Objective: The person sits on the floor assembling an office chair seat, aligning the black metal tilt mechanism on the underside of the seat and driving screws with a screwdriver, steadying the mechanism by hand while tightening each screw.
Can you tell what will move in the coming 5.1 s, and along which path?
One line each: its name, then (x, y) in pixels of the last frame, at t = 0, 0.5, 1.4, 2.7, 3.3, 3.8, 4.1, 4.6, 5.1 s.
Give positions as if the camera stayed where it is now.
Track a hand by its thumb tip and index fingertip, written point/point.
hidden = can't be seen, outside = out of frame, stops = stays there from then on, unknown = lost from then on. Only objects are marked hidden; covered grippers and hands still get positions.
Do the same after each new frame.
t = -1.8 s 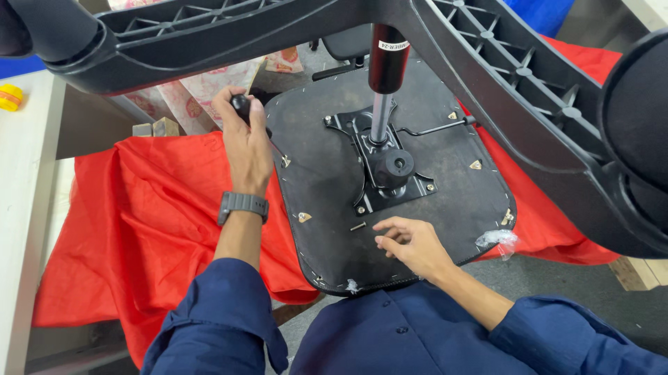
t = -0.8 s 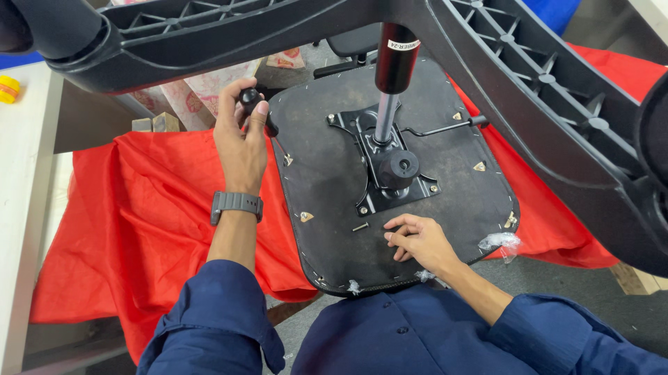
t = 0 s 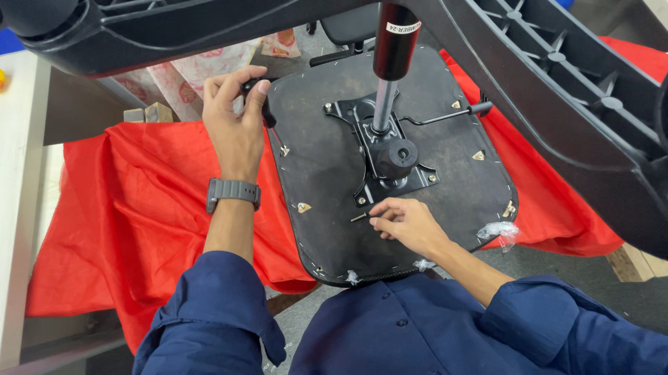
black-handled screwdriver: (267, 116) (258, 116) (260, 119) (257, 122) (252, 116) (264, 115) (265, 115) (264, 117) (256, 121)
left hand: (264, 84)/(256, 68) (240, 83)/(244, 74) (251, 84)/(247, 80) (242, 88)/(244, 91) (231, 82)/(234, 71) (248, 72)/(253, 77) (245, 77)/(256, 67) (242, 70)/(258, 83) (225, 81)/(240, 91)
right hand: (373, 221)/(370, 215) (354, 220)/(351, 215) (370, 221)/(365, 217) stops

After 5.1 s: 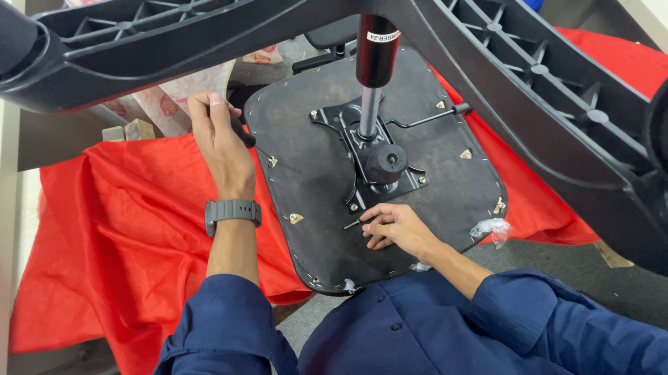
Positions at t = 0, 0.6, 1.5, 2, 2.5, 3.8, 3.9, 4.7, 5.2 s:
left hand: (211, 96)/(227, 105) (213, 95)/(219, 108) (231, 86)/(245, 115) (225, 85)/(241, 102) (233, 89)/(243, 108) (220, 100)/(232, 114) (226, 100)/(234, 109) (241, 107)/(243, 99) (231, 104)/(235, 107)

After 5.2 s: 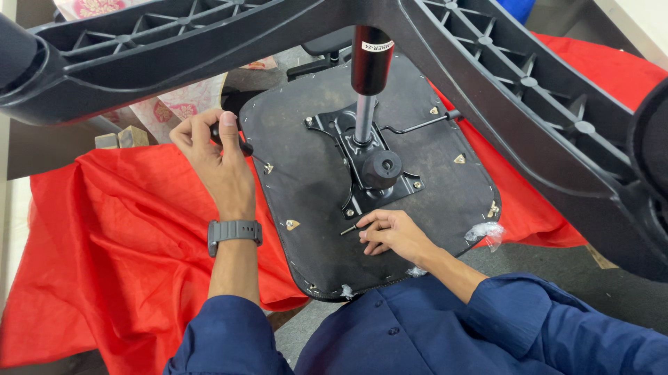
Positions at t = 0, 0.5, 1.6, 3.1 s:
left hand: (225, 113)/(230, 115) (223, 114)/(232, 121) (238, 108)/(235, 92) (249, 102)/(248, 98)

